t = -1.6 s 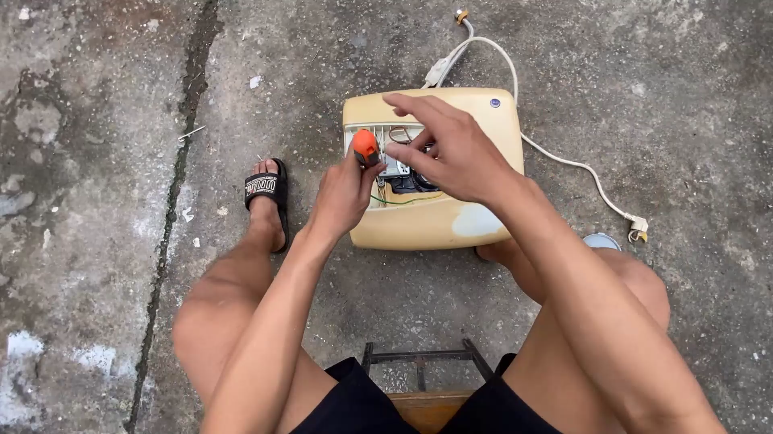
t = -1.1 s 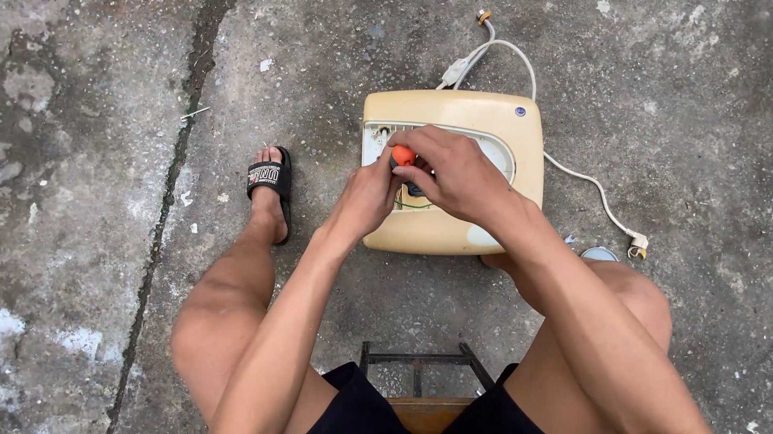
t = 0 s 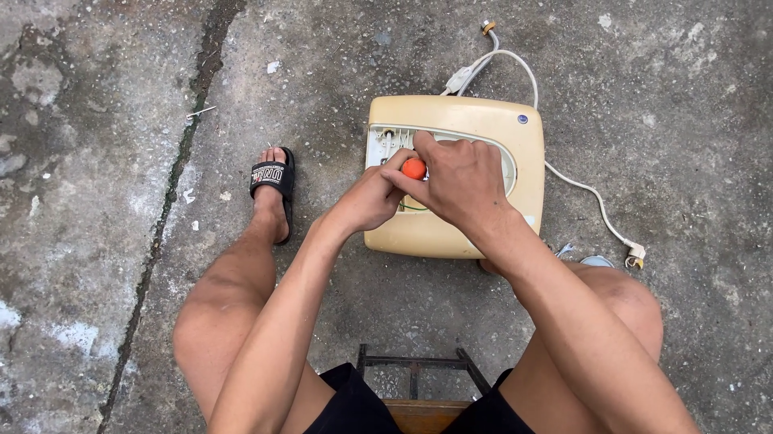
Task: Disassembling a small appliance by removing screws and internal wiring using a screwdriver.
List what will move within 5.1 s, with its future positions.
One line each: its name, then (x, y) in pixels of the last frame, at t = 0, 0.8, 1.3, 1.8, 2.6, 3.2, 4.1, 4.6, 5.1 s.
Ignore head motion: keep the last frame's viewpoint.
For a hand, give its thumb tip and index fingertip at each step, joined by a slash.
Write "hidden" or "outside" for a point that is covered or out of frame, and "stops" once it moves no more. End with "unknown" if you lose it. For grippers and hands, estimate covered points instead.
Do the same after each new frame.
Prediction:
left hand: (406, 187)/(421, 167) (415, 187)/(411, 170) (416, 190)/(411, 165) (415, 184)/(411, 157) (407, 179)/(410, 149) (409, 183)/(417, 149) (414, 179)/(419, 156) (405, 180)/(408, 154) (409, 180)/(403, 157)
right hand: (390, 170)/(433, 171) (396, 175)/(414, 134) (403, 175)/(422, 142) (408, 168)/(424, 153) (402, 180)/(401, 148) (414, 168)/(398, 152) (423, 167)/(395, 134) (404, 179)/(396, 140) (404, 167)/(398, 156)

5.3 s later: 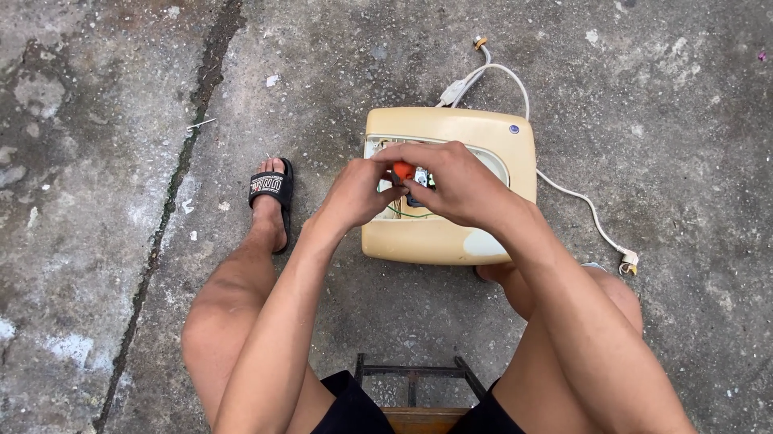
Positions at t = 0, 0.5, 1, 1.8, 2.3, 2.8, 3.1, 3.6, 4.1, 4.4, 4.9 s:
orange and dark gray screwdriver: (401, 172) (370, 143) (326, 129) (386, 137) (385, 163) (398, 150) (421, 143) (418, 128) (447, 113) (451, 114) (460, 115)
small metal screw: hidden hidden hidden (724, 251) (576, 359) hidden hidden hidden hidden hidden hidden
left hand: (397, 192)/(400, 176) (378, 166)/(379, 150) (346, 141)/(339, 124) (407, 150)/(396, 144) (400, 170)/(395, 164) (412, 157)/(406, 153) (437, 158)/(427, 150) (422, 146)/(417, 138) (439, 137)/(438, 131) (442, 145)/(440, 137) (449, 147)/(444, 143)
right hand: (406, 182)/(377, 162) (438, 165)/(432, 153) (399, 200)/(398, 196) (730, 259)/(742, 270) (582, 362)/(580, 359) (629, 352)/(625, 350) outside (453, 117)/(449, 99) (443, 124)/(439, 90) (446, 123)/(445, 95) (449, 123)/(457, 98)

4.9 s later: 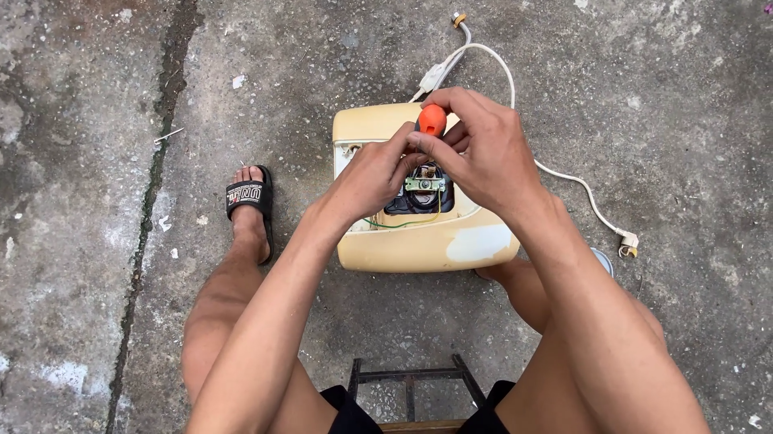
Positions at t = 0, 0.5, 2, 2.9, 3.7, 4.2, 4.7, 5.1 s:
orange and dark gray screwdriver: (430, 123) (469, 137) (456, 161) hidden hidden hidden hidden hidden
left hand: (422, 158)/(417, 152) (460, 167)/(452, 164) (449, 180)/(449, 182) (463, 182)/(448, 168) (461, 181)/(449, 170) (443, 175)/(439, 169) (452, 166)/(438, 157) (451, 177)/(448, 170)
right hand: (417, 136)/(423, 107) (458, 147)/(468, 124) (453, 154)/(472, 161) (467, 171)/(452, 167) (462, 161)/(478, 168) (454, 180)/(446, 179) (445, 155)/(448, 152) (460, 175)/(436, 185)

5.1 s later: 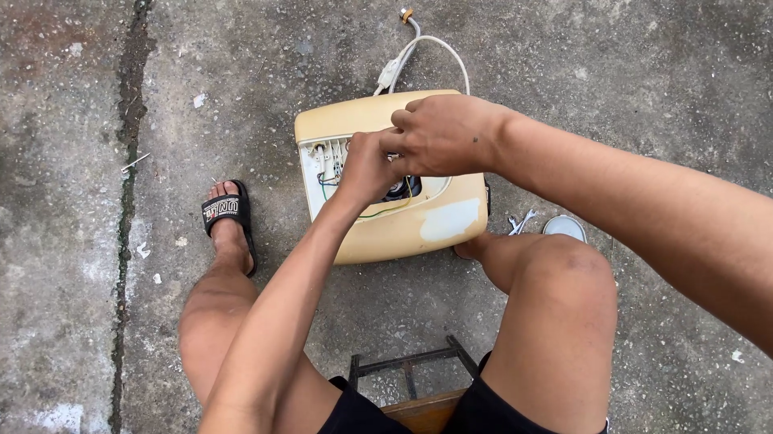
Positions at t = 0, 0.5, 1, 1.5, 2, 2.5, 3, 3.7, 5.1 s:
orange and dark gray screwdriver: hidden hidden hidden (417, 153) (412, 149) (406, 146) (403, 145) (404, 135) (418, 144)
left hand: (413, 160)/(408, 153) (420, 156)/(402, 138) (415, 153)/(400, 147) (423, 169)/(417, 150) (402, 167)/(404, 164) (419, 165)/(416, 148) (409, 166)/(409, 146) (416, 160)/(403, 144) (417, 167)/(412, 145)
right hand: (416, 154)/(397, 168) (416, 141)/(418, 142) (384, 157)/(420, 131) (396, 180)/(432, 119) (419, 156)/(404, 156) (432, 151)/(415, 141) (427, 143)/(414, 139) (404, 141)/(418, 114) (418, 161)/(409, 122)

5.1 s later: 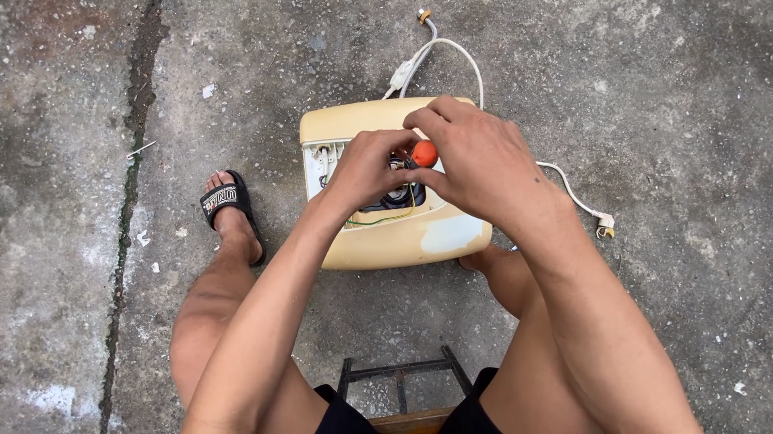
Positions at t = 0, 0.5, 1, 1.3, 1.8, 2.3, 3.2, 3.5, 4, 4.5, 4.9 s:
orange and dark gray screwdriver: (422, 156) (424, 144) (425, 143) (411, 149) (412, 154) (417, 156) (330, 115) (319, 112) (322, 117) (353, 127) (340, 156)
small metal screw: hidden hidden hidden hidden hidden hidden hidden hidden (415, 171) (493, 142) (660, 252)
left hand: (420, 178)/(416, 156) (427, 175)/(419, 147) (431, 175)/(421, 143) (422, 173)/(410, 146) (428, 181)/(414, 149) (423, 175)/(416, 166) (360, 125)/(351, 121) (349, 120)/(341, 117) (351, 129)/(346, 130) (384, 141)/(378, 142) (371, 165)/(372, 168)
right hand: (420, 175)/(413, 134) (417, 154)/(426, 125) (427, 156)/(426, 137) (412, 164)/(419, 134) (420, 162)/(404, 150) (433, 162)/(409, 150) (409, 180)/(421, 180) (414, 174)/(422, 175) (419, 168)/(419, 168) (495, 158)/(501, 136) (666, 259)/(680, 253)

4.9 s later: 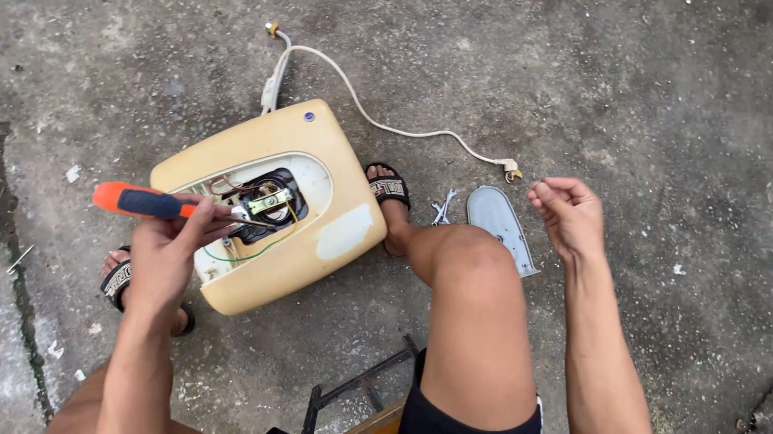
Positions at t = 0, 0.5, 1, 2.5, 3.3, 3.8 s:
orange and dark gray screwdriver: (169, 206) (163, 275) (178, 228) (264, 208) (269, 209) (255, 221)
small metal screw: (531, 186) (504, 272) hidden hidden hidden hidden
green and yellow ground wire: (251, 257) (251, 257) (251, 257) (217, 268) stops
left hand: (208, 204)/(216, 205) (183, 262)/(192, 272) (202, 227)/(197, 233) (277, 235)/(265, 236) (283, 236)/(269, 236) (284, 230)/(267, 241)
right hand: (538, 189)/(547, 180) (508, 273)/(507, 270) (525, 208)/(520, 199) (311, 197)/(301, 188) (304, 214)/(294, 216) (534, 254)/(529, 257)

